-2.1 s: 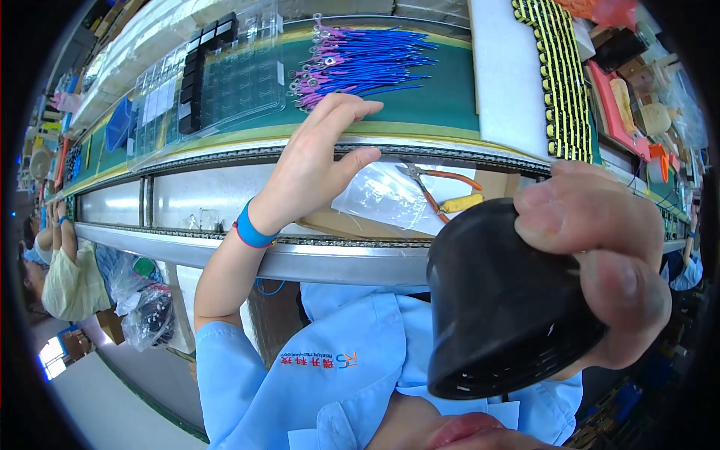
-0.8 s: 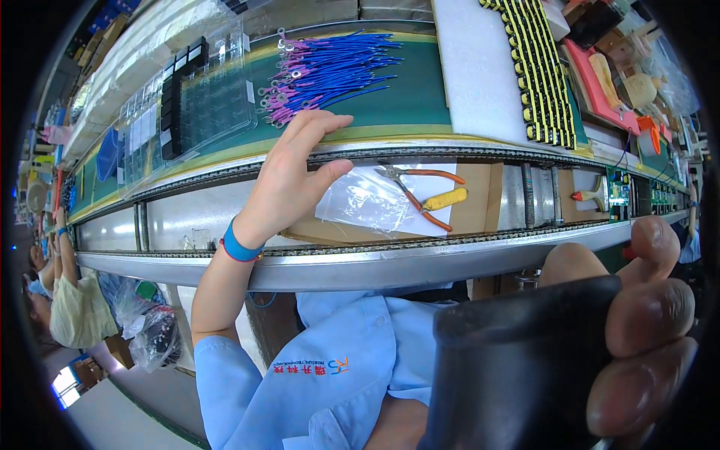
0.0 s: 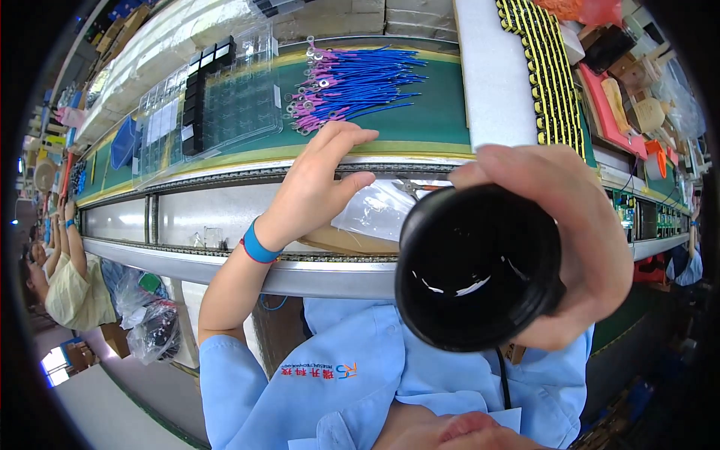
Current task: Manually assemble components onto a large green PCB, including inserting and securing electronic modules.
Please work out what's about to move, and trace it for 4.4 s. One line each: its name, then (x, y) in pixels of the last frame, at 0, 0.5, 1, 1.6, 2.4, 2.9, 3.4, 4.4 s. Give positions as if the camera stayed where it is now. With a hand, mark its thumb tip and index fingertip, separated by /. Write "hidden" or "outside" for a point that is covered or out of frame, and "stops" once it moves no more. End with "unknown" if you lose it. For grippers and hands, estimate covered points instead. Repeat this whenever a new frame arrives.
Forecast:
black plastic cup: (477, 268) (453, 227) (467, 217) (469, 224) (470, 217) (473, 221) (465, 248) (462, 274)
right hand: (463, 286)/(491, 142) (455, 282)/(444, 130) (459, 271)/(464, 123) (462, 282)/(471, 119) (458, 282)/(494, 93) (461, 284)/(497, 97) (452, 315)/(484, 117) (448, 328)/(511, 130)

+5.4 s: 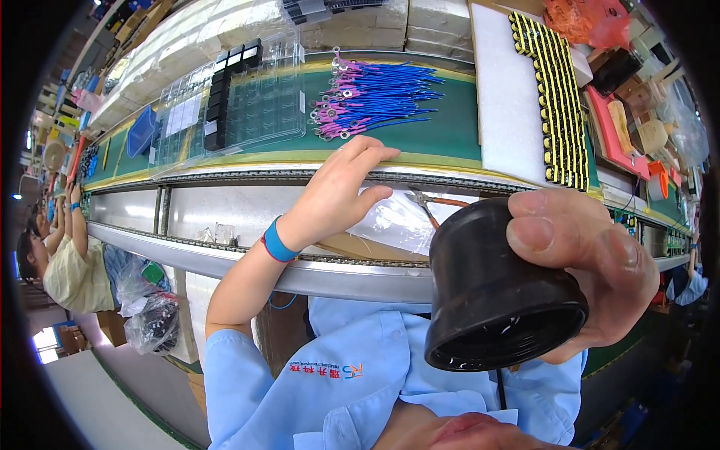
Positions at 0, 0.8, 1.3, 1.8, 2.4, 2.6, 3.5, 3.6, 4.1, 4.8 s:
black plastic cup: (503, 288) (509, 249) (495, 219) (498, 223) (485, 235) (490, 229) (487, 219) (482, 226) (435, 289) outside
left hand: (385, 192)/(394, 156) (404, 190)/(407, 158) (403, 188)/(407, 156) (407, 187)/(411, 155) (403, 186)/(407, 156) (403, 187)/(409, 157) (403, 187)/(408, 159) (402, 188)/(407, 161) (396, 199)/(404, 165) (389, 201)/(399, 168)
right hand: (471, 319)/(577, 188) (510, 269)/(575, 164) (481, 243)/(546, 108) (480, 256)/(530, 127) (476, 287)/(530, 129) (475, 273)/(535, 126) (492, 243)/(486, 183) (471, 268)/(502, 132) (395, 358)/(555, 37) (506, 349)/(670, 118)

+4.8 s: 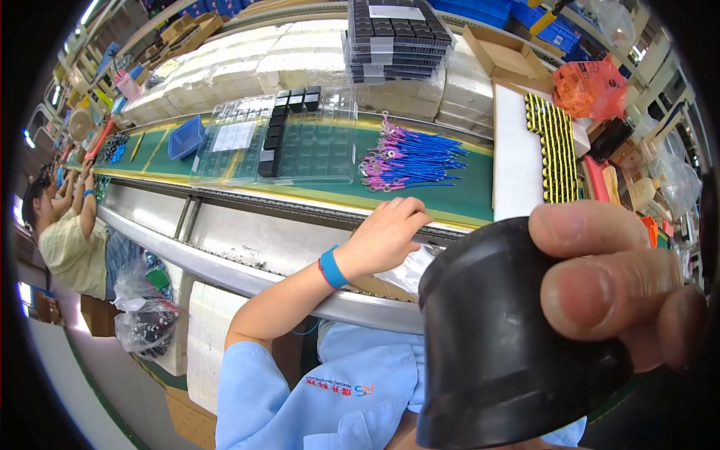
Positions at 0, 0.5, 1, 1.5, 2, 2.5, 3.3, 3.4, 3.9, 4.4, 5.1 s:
black plastic cup: (515, 337) (557, 354) (585, 333) (627, 215) (610, 197) hidden hidden hidden hidden hidden hidden
left hand: (415, 249)/(428, 222) (413, 245)/(426, 221) (408, 248)/(424, 222) (388, 236)/(407, 212) (385, 235)/(400, 212) (416, 239)/(427, 217) (409, 241)/(420, 216) stops
right hand: (535, 257)/(578, 184) (558, 261)/(624, 157) (575, 289)/(652, 198) (625, 214)/(643, 205) (600, 192)/(617, 192) (542, 171)/(541, 137) (429, 263)/(447, 267) (432, 258)/(448, 263) (437, 250)/(427, 246) (429, 258)/(415, 241) (442, 241)/(429, 232)

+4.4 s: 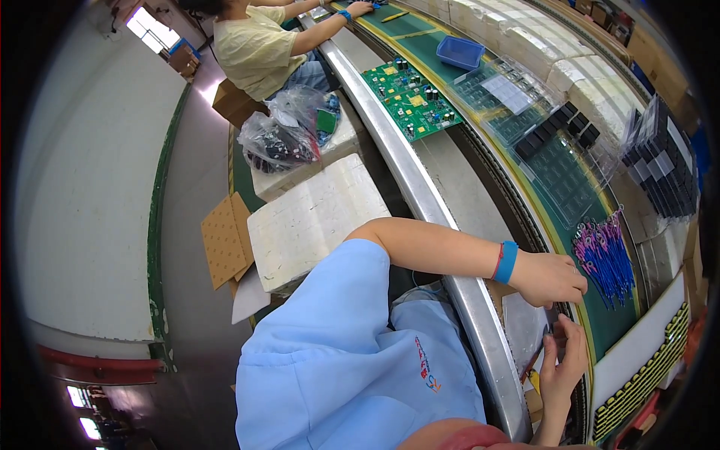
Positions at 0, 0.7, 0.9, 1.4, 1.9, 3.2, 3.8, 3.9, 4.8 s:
left hand: (547, 310)/(573, 304) (547, 312)/(573, 305) (548, 314)/(573, 306) (540, 337)/(550, 333) (543, 380)/(544, 356) (501, 340)/(517, 347) (515, 380)/(529, 371) (515, 380)/(528, 368) (537, 361)/(549, 356)
right hand: (552, 339)/(561, 318) (569, 339)/(570, 323) (587, 334)/(591, 305) (558, 311)/(569, 266) (548, 346)/(555, 306) (514, 331)/(522, 302) (534, 341)/(545, 317) (529, 342)/(546, 313) (548, 340)/(561, 311)

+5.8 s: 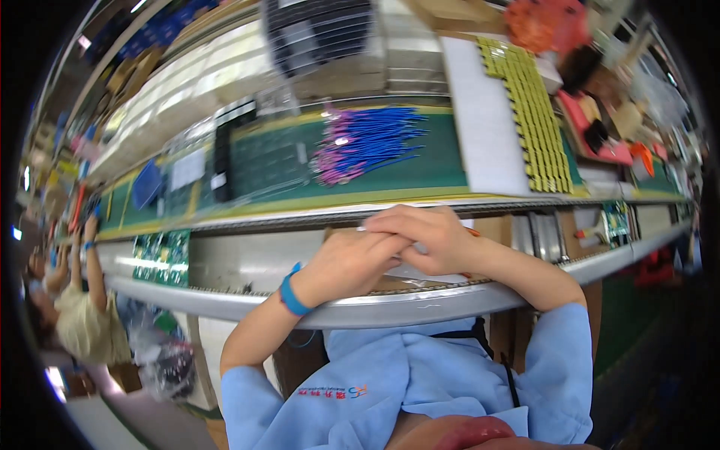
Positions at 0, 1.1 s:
left hand: (394, 271)/(406, 249) (322, 191)/(336, 164)
right hand: (396, 242)/(372, 221) (619, 115)/(619, 108)

